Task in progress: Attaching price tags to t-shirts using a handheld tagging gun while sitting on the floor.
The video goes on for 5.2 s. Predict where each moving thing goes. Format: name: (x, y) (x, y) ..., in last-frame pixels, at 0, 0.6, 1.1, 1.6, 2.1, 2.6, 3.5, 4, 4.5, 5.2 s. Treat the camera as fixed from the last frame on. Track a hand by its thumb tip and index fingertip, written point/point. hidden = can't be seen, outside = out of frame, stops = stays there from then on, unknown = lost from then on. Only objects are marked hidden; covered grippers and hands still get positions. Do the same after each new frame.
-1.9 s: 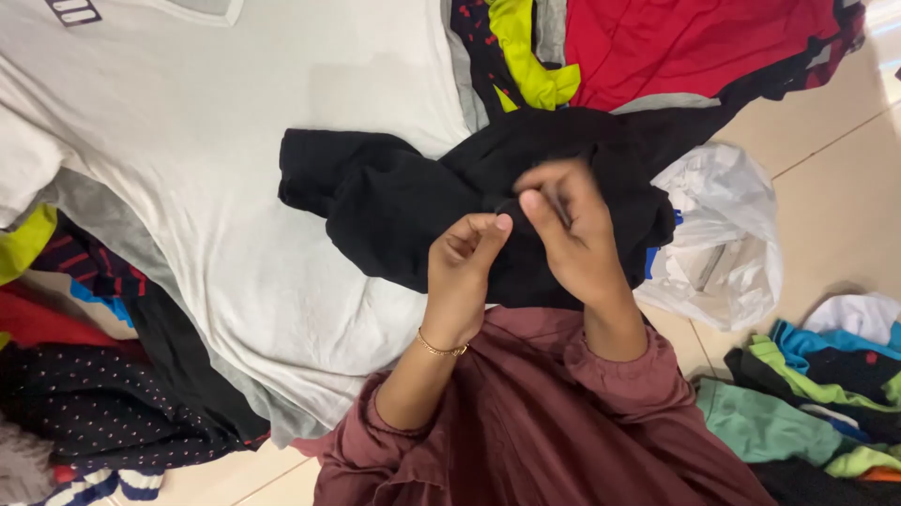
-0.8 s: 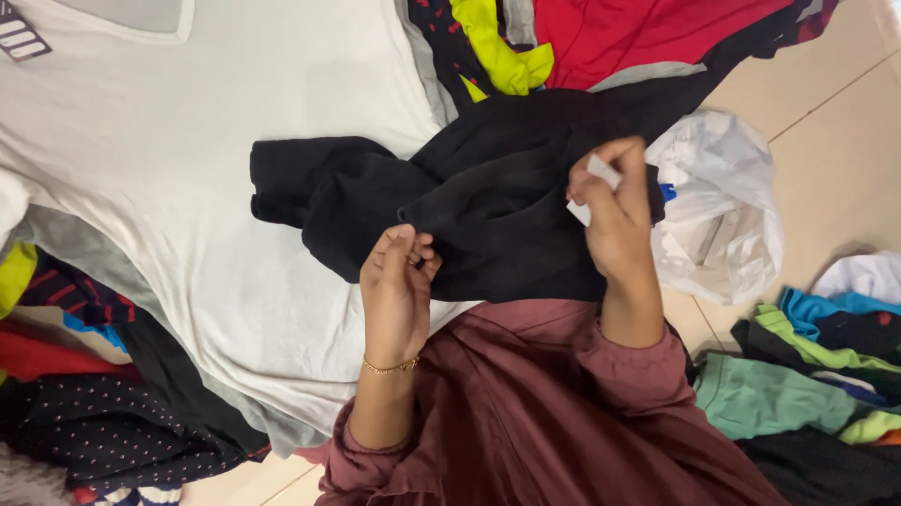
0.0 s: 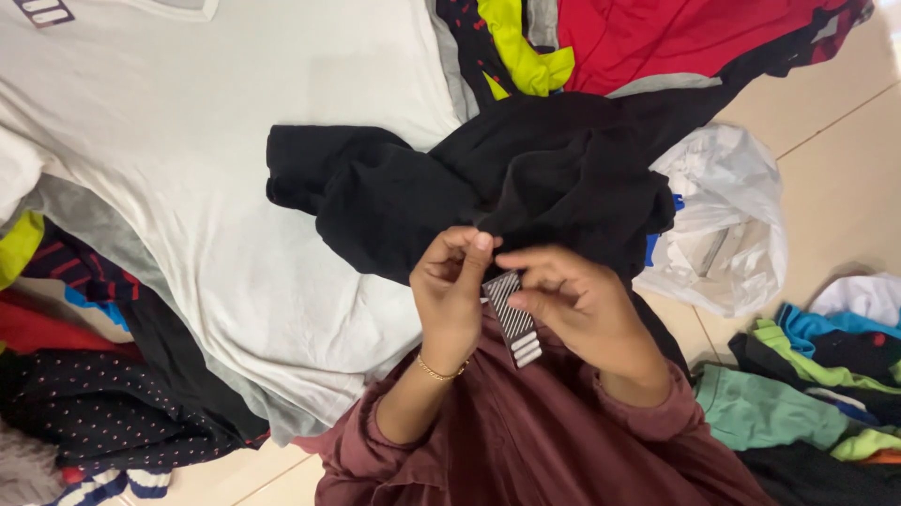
black t-shirt: (479, 190) (478, 192) (477, 193) (474, 194) (483, 189) (487, 193) (491, 205) (490, 210) (443, 190) (431, 191)
striped price tag: (512, 318) (493, 281) (494, 276) (496, 261) (482, 246) (472, 243) (476, 238) (474, 240) (476, 238) (455, 215)
blue tagging gun: (653, 245) (653, 245) (653, 245) (653, 245) (653, 245) (653, 245) (712, 251) hidden (395, 347) (401, 309)
left hand: (490, 234)/(491, 236) (489, 238)/(494, 239) (490, 234)/(496, 237) (484, 228)/(498, 227) (484, 214)/(485, 222) (474, 209)/(475, 224) (473, 208)/(474, 213) (465, 215)/(471, 217) (470, 210)/(471, 215) (454, 208)/(452, 211)
right hand: (507, 305)/(504, 268) (500, 273)/(507, 238) (498, 263)/(503, 228) (497, 243)/(504, 212) (495, 265)/(496, 210) (669, 238)/(675, 226) (707, 243)/(738, 235) (761, 263)/(679, 218) (554, 270)/(525, 241) (537, 257)/(512, 230)

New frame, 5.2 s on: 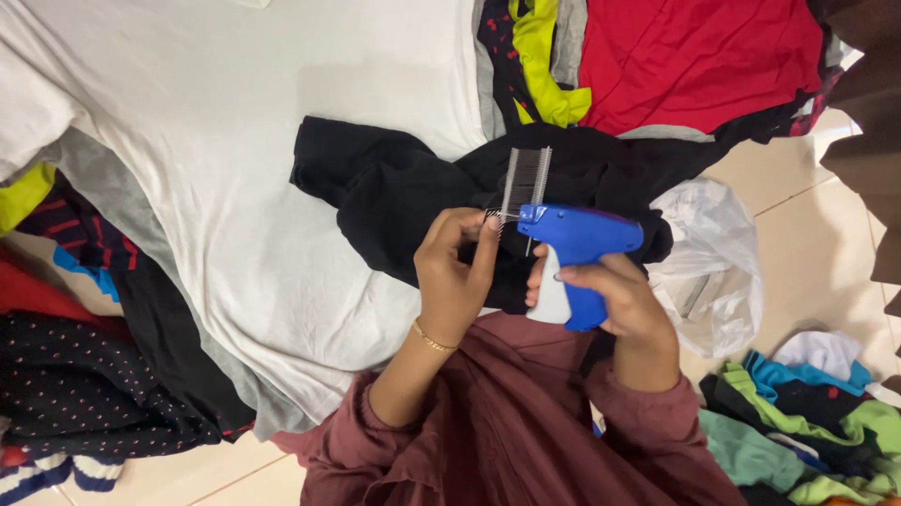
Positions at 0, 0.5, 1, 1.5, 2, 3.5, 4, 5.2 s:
black t-shirt: (476, 200) (477, 194) (475, 197) (476, 193) (475, 190) (494, 196) (498, 212) (570, 256)
striped price tag: (494, 225) (510, 248) (527, 239) (522, 246) (512, 249) (538, 236) (515, 265) (604, 227)
blue tagging gun: (574, 253) (582, 227) (562, 222) (558, 221) (555, 221) (655, 221) (693, 264) (796, 419)
left hand: (494, 218)/(492, 221) (488, 215)/(490, 208) (497, 218)/(488, 210) (498, 216)/(496, 209) (496, 209)/(493, 205) (528, 216)/(533, 215) (509, 241)/(511, 240) (530, 243)/(548, 197)
right hand: (563, 277)/(541, 249) (578, 239)/(545, 235) (580, 232)/(544, 239) (579, 234)/(540, 239) (565, 237)/(531, 239) (606, 239)/(635, 226) (670, 273)/(712, 275) (820, 233)/(857, 237)

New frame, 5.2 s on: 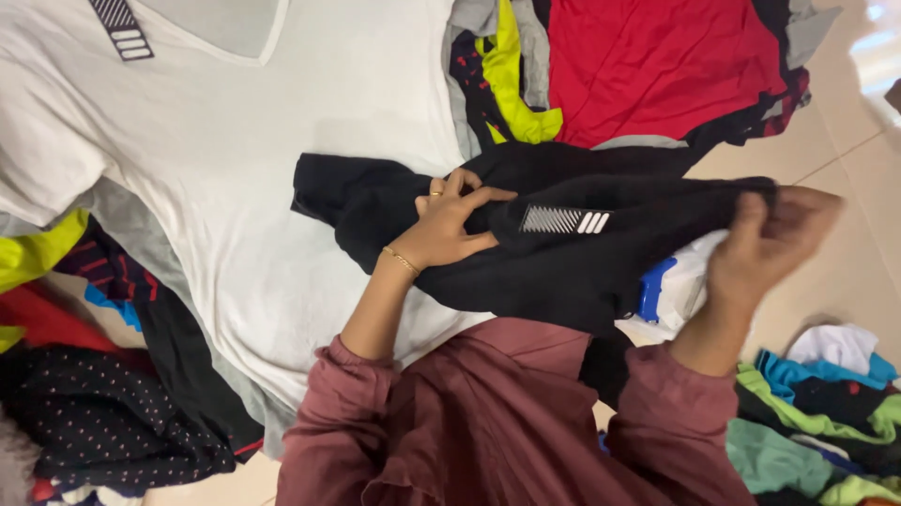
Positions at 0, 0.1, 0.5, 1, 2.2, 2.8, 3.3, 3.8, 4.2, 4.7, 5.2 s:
black t-shirt: (535, 250) (547, 253) (552, 243) (499, 233) (507, 230) (495, 238) (375, 382) (390, 404) (235, 185) (295, 175) (281, 159)
left hand: (498, 243)/(510, 200) (504, 234)/(501, 203) (466, 220)/(432, 199) (443, 246)/(413, 227) (427, 234)/(422, 230) (282, 215)/(288, 184) outside outside outside outside outside
right hand: (751, 199)/(782, 196) (789, 209)/(820, 210) (775, 214)/(818, 222) (531, 169)/(543, 147) (623, 219)/(630, 216) (667, 323)/(678, 270) (652, 263)/(641, 247) (613, 217)/(617, 212) outside outside outside

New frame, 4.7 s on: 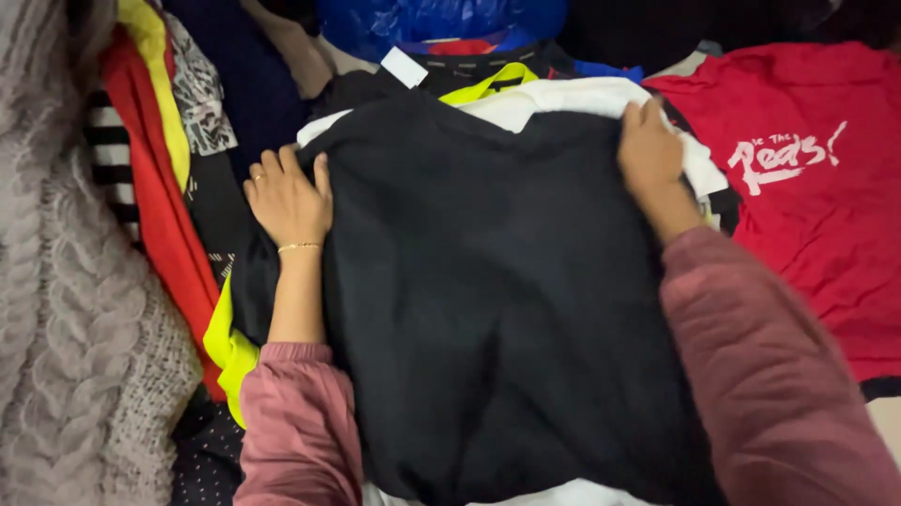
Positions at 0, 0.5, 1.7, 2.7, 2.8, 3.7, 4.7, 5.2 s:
black t-shirt: (493, 302) (481, 285) (475, 287) (493, 279) (500, 280) (488, 284) (456, 299) (461, 318)
left hand: (324, 156)/(292, 155) (325, 167)/(301, 175) (321, 171)/(295, 180) (313, 166)/(288, 172) (313, 163)/(289, 168) (312, 165)/(287, 169) (381, 467)/(357, 438) (423, 487)/(416, 470)
right hand: (632, 121)/(635, 117) (616, 106)/(620, 79) (492, 195)/(483, 147) (724, 195)/(722, 180) (714, 206)/(719, 175) (755, 110)/(764, 90) (662, 442)/(655, 376) (729, 465)/(718, 436)

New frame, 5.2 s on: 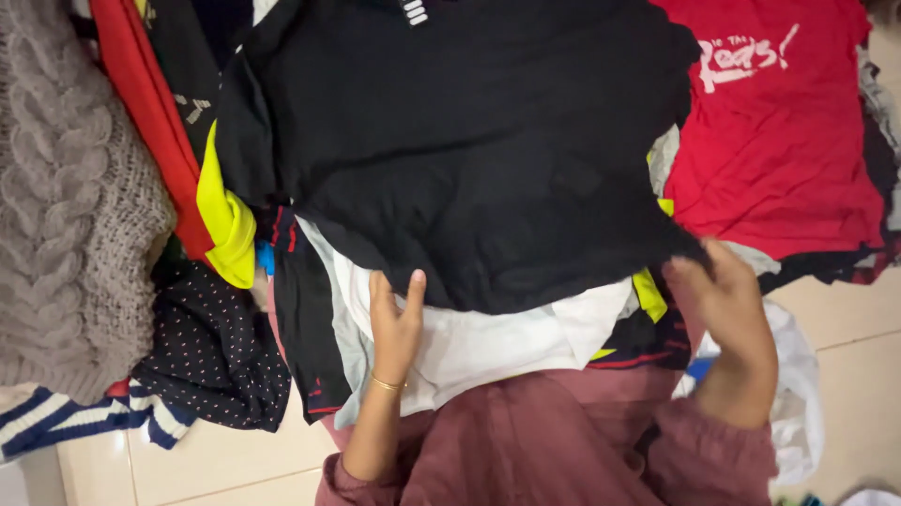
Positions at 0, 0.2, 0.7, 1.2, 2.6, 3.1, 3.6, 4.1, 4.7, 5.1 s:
black t-shirt: (465, 126) (485, 136) (473, 180) (474, 195) (459, 142) stops
left hand: (421, 279)/(413, 267) (343, 270)/(344, 234) (388, 407)/(365, 328) (362, 408)/(357, 406) (335, 121)/(312, 64) (385, 68)/(363, 4) outside outside (383, 124)/(356, 70) (394, 121)/(369, 63)
right hand: (681, 269)/(676, 248) (748, 217)/(738, 206) (618, 305)/(642, 330) (671, 346)/(693, 351) (556, 194)/(561, 152) (532, 127)/(535, 78) outside (509, 10)/outside (559, 150)/(578, 106) (569, 164)/(580, 126)

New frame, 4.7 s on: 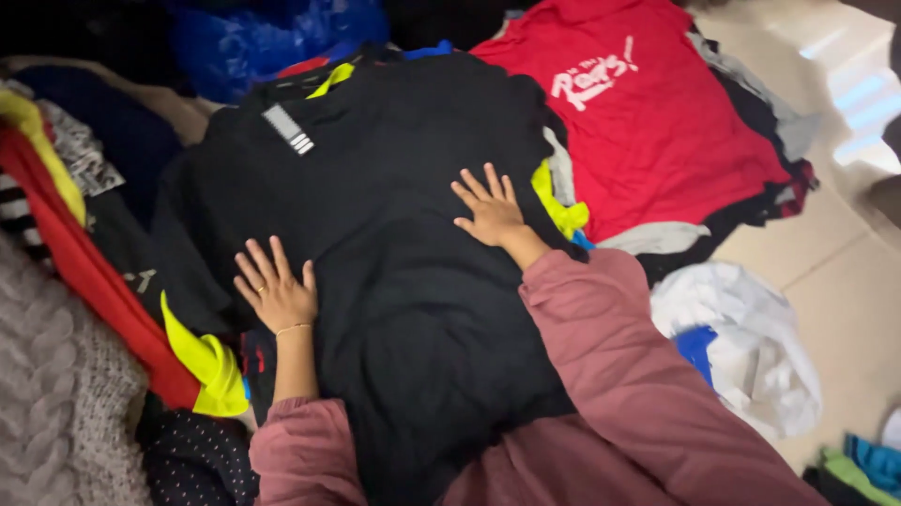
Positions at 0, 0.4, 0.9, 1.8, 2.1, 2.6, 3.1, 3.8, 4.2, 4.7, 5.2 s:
red t-shirt with white lettering: (633, 112) (633, 112) (633, 112) (693, 139) (685, 142) (729, 121) (667, 182) (652, 175) (611, 204) (563, 241) (527, 330)
left hand: (310, 264)/(273, 237) (319, 258)/(283, 228) (325, 260)/(290, 227) (334, 250)/(298, 219) (332, 252)/(297, 219) (466, 234)/(472, 221) (530, 203)/(533, 191) (564, 185)/(573, 175) (436, 244)/(444, 197) (415, 251)/(412, 231) (384, 336)/(355, 318)
right hand: (457, 221)/(456, 184) (472, 227)/(468, 196) (587, 169)/(586, 165) (617, 171)/(609, 165) (641, 164)/(635, 161) (671, 145)/(660, 146) (542, 248)/(532, 253) (725, 114)/(725, 121) outside/(843, 227) (738, 249)/(740, 243) (727, 371)/(744, 360)

